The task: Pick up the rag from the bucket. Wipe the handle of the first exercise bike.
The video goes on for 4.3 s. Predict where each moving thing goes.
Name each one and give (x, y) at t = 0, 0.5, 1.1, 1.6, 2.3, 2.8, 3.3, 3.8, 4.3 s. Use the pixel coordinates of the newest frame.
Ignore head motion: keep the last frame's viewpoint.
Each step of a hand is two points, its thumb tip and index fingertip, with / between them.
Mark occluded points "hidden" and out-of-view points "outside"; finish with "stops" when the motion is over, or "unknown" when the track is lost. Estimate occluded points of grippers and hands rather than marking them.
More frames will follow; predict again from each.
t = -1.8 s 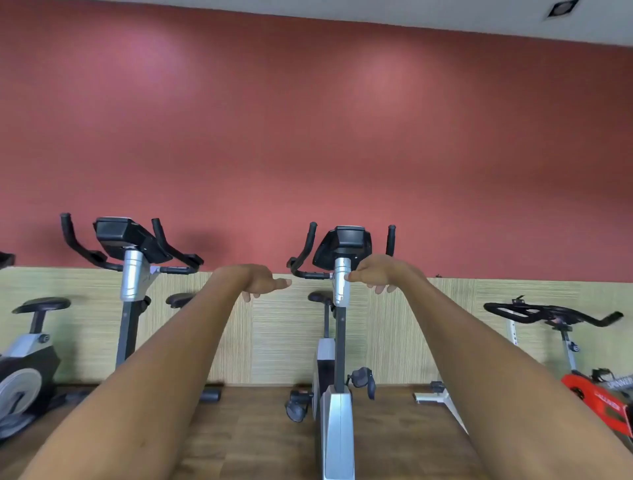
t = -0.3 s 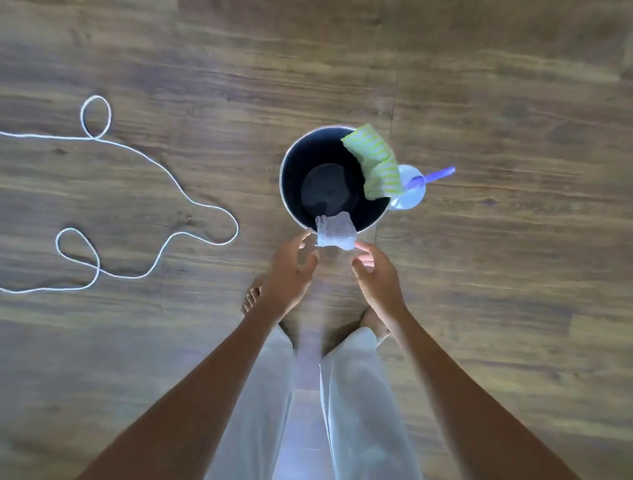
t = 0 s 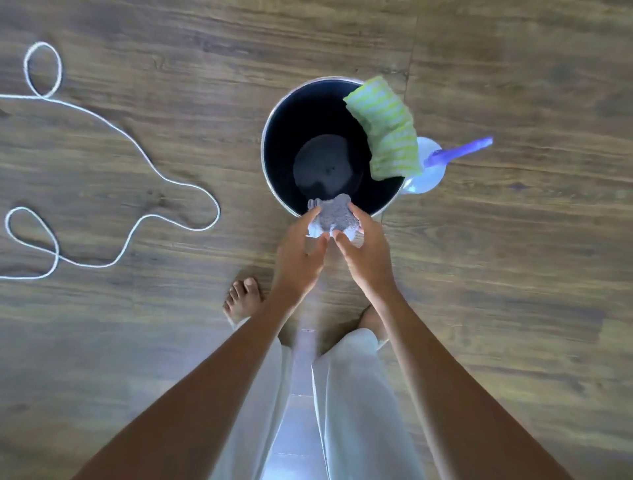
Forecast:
gray folded rag: (333, 217) (356, 226) hidden hidden hidden hidden hidden hidden hidden
left hand: (326, 232)/(318, 209) (340, 219)/(342, 194) unknown
right hand: (333, 228)/(348, 206) (361, 224)/(371, 197) unknown

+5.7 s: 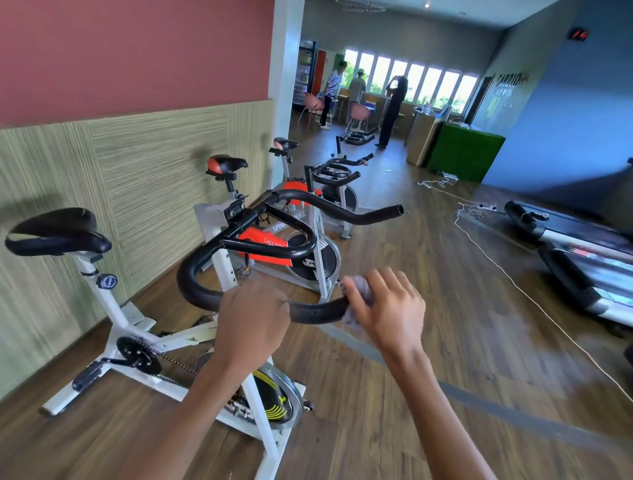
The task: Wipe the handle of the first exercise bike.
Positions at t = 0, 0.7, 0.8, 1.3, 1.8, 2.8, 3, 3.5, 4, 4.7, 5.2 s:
gray folded rag: (360, 294) (357, 295) (360, 293) (355, 291) (334, 324) (328, 310) (319, 329) (322, 312) (352, 309) (353, 313) (371, 307)
left hand: (283, 301)/(280, 301) (283, 308)/(280, 303) (283, 311)/(280, 302) (283, 310)/(282, 299) (283, 310)/(281, 298) (284, 313)/(281, 300) (283, 312)/(280, 300) (289, 316)/(284, 306) (291, 332)/(289, 303) (266, 318)/(266, 289) (263, 323)/(269, 294)
right hand: (352, 275)/(367, 289) (352, 282)/(365, 281) (350, 298)/(365, 279) (339, 312)/(350, 287) (333, 281)/(345, 291) (321, 307)/(334, 296) (317, 286)/(332, 303) (316, 303)/(331, 303) (338, 316)/(374, 301) (346, 321)/(387, 306) (362, 307)/(408, 305)

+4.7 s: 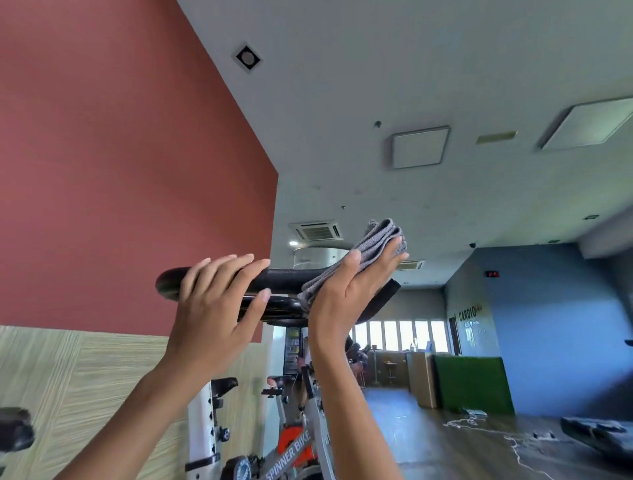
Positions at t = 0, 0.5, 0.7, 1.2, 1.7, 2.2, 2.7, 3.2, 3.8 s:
gray folded rag: (364, 253) (379, 240) (376, 241) (375, 242) (362, 252) (384, 237) (374, 238) (319, 281) (331, 274)
left hand: (262, 290)/(262, 266) (259, 287)/(266, 264) (258, 286)/(264, 264) (251, 285)/(264, 263) stops
right hand: (357, 250)/(396, 235) (369, 235)/(411, 213) (359, 239)/(401, 214) (365, 237)/(414, 221) (339, 249)/(386, 221) (375, 230)/(414, 209) (361, 235)/(397, 209) (316, 263)/(332, 274) (320, 279)/(329, 277)

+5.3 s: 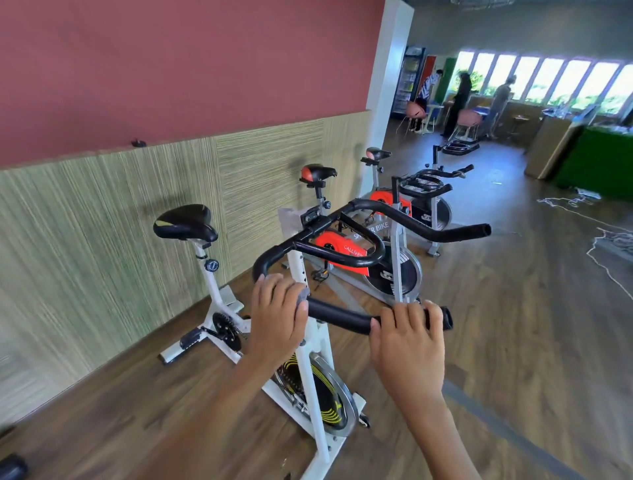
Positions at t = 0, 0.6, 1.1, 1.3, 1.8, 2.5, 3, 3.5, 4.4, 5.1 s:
gray folded rag: (295, 295) (266, 271) (267, 261) (267, 267) (265, 270) (262, 265) (276, 274) (276, 293) (279, 310) (297, 303)
left hand: (297, 293)/(298, 288) (279, 286)/(269, 263) (275, 269)/(279, 254) (281, 258)/(289, 248) (274, 259)/(283, 241) (276, 275)/(280, 257) (289, 290)/(294, 277) (279, 301)/(272, 275) (311, 317)/(288, 294) (328, 314)/(318, 292)
right hand: (382, 315)/(395, 327) (383, 317)/(395, 326) (380, 319)/(392, 330) (380, 317)/(392, 329) (380, 317)/(391, 332) (377, 314)/(393, 328) (357, 308)/(366, 327) (358, 322)/(368, 316) (375, 335)/(382, 314) (375, 331)/(384, 315)

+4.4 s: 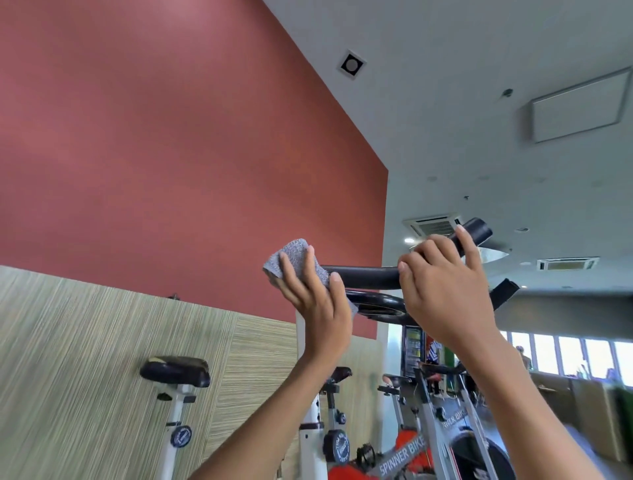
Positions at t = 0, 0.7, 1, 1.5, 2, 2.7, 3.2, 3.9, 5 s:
gray folded rag: (299, 265) (319, 262) (283, 268) (273, 272) (279, 271) (270, 274) (278, 269) (302, 265) (310, 266)
left hand: (333, 275)/(310, 247) (353, 279)/(342, 249) (299, 273)/(281, 249) (278, 281)/(271, 255) (276, 277)/(276, 254) (257, 272)/(279, 255) (280, 269)/(284, 254) (333, 278)/(327, 255) (336, 291)/(330, 257)
right hand: (409, 257)/(416, 271) (409, 256)/(418, 270) (409, 258)/(417, 270) (387, 263)/(400, 276) (384, 262)/(398, 275) (388, 262)/(396, 277) (388, 261)/(394, 275) (383, 264)/(391, 273) (405, 271)/(396, 265)

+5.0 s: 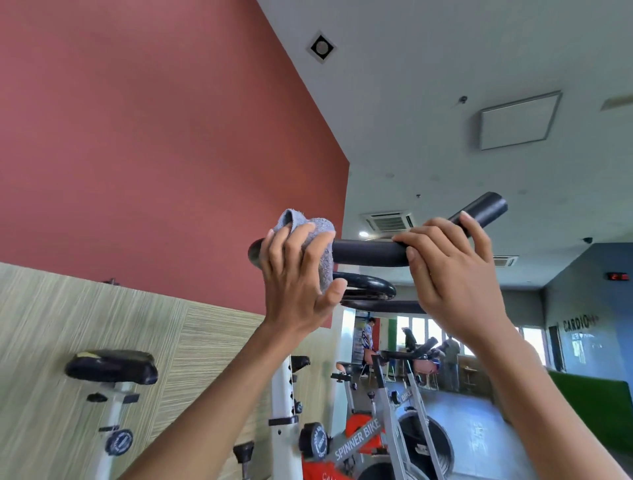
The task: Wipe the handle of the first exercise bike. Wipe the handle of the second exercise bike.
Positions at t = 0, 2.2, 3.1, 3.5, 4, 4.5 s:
gray folded rag: (306, 238) outside outside outside (574, 352) (506, 259)
left hand: (340, 266)/(327, 229) (565, 388)/(575, 428) outside (616, 364)/outside (559, 336)/(565, 354) (506, 245)/(503, 257)
right hand: (417, 246)/(403, 240) outside outside outside (549, 357)/(541, 364) (475, 310)/(478, 307)

